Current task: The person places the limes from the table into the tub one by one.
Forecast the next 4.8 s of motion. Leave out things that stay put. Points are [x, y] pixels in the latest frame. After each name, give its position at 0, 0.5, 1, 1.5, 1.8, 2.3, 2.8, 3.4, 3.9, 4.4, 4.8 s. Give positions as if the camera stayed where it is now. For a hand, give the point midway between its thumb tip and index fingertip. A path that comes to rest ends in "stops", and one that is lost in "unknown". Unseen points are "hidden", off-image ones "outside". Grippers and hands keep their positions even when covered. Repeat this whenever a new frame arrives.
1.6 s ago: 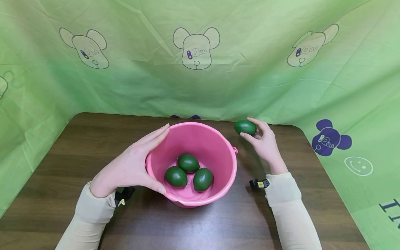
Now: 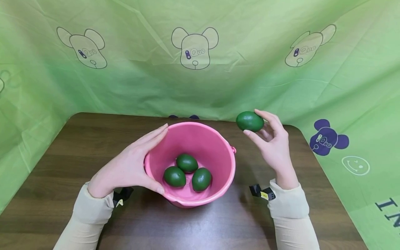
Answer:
green lime: [250, 122] [252, 123] [252, 125] [252, 127] [252, 128] [252, 131] [250, 133] [246, 136] [243, 138] [238, 142] [235, 145]
right hand: [260, 122] [263, 123] [263, 126] [263, 128] [263, 129] [263, 132] [262, 133] [258, 136] [256, 139] [251, 143] [248, 146]

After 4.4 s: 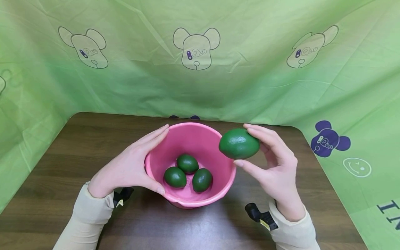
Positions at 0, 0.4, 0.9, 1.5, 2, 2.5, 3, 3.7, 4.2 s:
green lime: [239, 144] [236, 147] [234, 149] [228, 153] [221, 158] [217, 161] [211, 163] [204, 167] [196, 188]
right hand: [253, 145] [250, 147] [247, 150] [241, 155] [234, 160] [228, 162] [223, 164] [214, 168] [216, 166]

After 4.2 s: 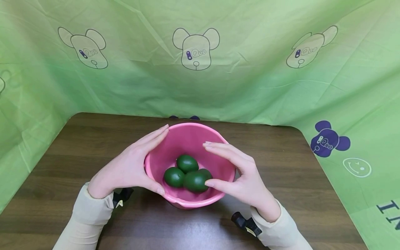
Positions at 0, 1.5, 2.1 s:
right hand: [216, 166] [219, 163] [223, 154]

